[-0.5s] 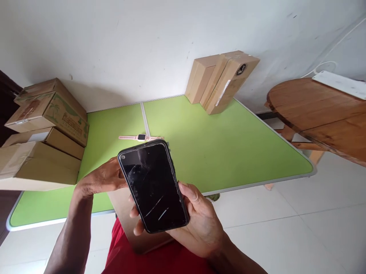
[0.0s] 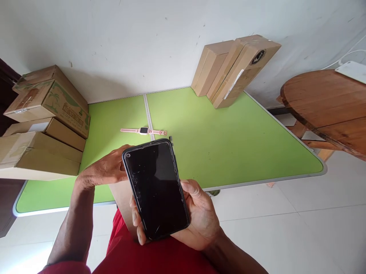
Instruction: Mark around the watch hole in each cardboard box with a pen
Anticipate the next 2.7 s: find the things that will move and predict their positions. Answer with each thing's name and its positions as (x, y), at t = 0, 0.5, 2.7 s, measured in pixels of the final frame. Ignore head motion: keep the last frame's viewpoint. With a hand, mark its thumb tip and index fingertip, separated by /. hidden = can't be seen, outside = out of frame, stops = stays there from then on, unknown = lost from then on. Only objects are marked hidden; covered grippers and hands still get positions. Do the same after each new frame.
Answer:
black smartphone: (156, 189) (159, 189) (177, 174)
wide cardboard box: hidden (126, 202) (142, 200)
right hand: (177, 175)/(136, 193) (178, 167)/(141, 193) (193, 164)/(161, 170)

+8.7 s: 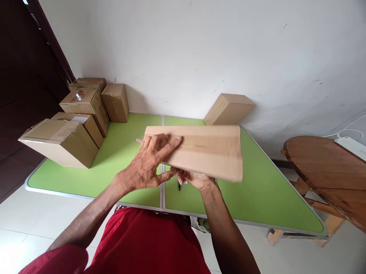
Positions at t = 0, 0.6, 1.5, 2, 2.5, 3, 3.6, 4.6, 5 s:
black and clear pen: (179, 185) (179, 185) (179, 185) (179, 185) hidden hidden (201, 159) (197, 154) (201, 157)
long narrow cardboard box with white label: (194, 151) (169, 131) (193, 149) (159, 188) (166, 193) (152, 187) (163, 188) (165, 190) (166, 191)
left hand: (178, 174)/(179, 137) (170, 159)/(165, 142) unknown
right hand: (185, 150)/(172, 162) (171, 152)/(181, 147) (196, 150)/(183, 136) (181, 164)/(189, 143) (166, 160)/(171, 149) (179, 153)/(174, 151) (192, 167)/(194, 174) (178, 167)/(176, 161) (177, 171)/(175, 165)

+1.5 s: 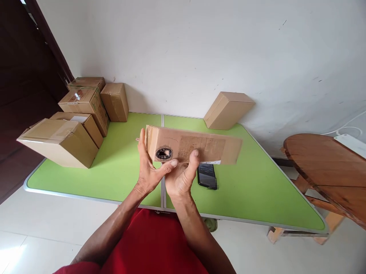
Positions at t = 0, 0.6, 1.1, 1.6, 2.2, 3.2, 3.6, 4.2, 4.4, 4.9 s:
black and clear pen: (183, 178) (183, 178) hidden hidden (201, 157) (198, 149) (202, 153) (206, 139) (221, 131) (190, 152)
long narrow cardboard box with white label: (193, 147) (159, 186) (166, 191) (153, 186) (164, 187) (166, 188) (166, 189) (167, 188) (165, 189) (161, 189)
right hand: (196, 147)/(183, 133) (182, 162)/(189, 141) (166, 158)/(171, 147) (180, 151)/(174, 150) (192, 166)/(194, 172) (179, 165)/(176, 159) (178, 169)/(175, 162) (186, 163)/(185, 158) (211, 151)/(208, 149) (179, 162)/(183, 162)

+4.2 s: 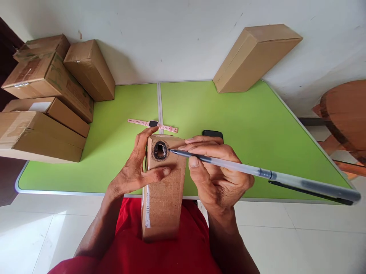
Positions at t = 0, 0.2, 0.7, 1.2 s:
black smartphone: (213, 135) (213, 135) (213, 135) (220, 146)
left hand: (173, 171)/(158, 128) (168, 167)/(155, 129) (162, 162)/(148, 129) (164, 162)/(150, 131)
right hand: (188, 158)/(185, 154) (228, 135)/(223, 132) (181, 142)/(186, 140) (204, 151)/(223, 151)

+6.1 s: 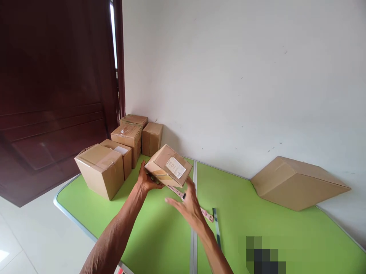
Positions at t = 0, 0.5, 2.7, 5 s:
long narrow cardboard box with white label: (168, 167) (151, 142) stops
plain taped cardboard box: (299, 183) (299, 183) (185, 206) (189, 229)
left hand: (152, 163)/(157, 167) (143, 162)/(141, 162) (168, 217)/(176, 209) (155, 192)/(172, 206)
right hand: (170, 197)/(182, 176) (151, 157)/(156, 152) (230, 251)/(213, 188) outside/(216, 243)

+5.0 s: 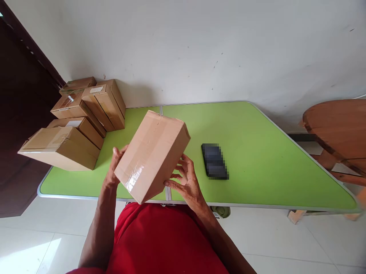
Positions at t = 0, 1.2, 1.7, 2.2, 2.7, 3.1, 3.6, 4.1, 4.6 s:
black and clear pen: hidden hidden (179, 142) (179, 142) (179, 142) (190, 144) (172, 137) (170, 144) (199, 136)
plain taped cardboard box: (153, 156) (173, 167) (167, 184) (156, 185) (161, 187) (172, 181) (169, 173) (171, 174) (177, 174)
left hand: (115, 145)/(139, 149) (141, 161)/(146, 144) (145, 171)/(148, 149) (142, 172)/(148, 154) (142, 170)/(143, 152) (153, 172)/(151, 148) (164, 183)/(150, 134) (173, 183)/(154, 132) (174, 182)/(158, 134)

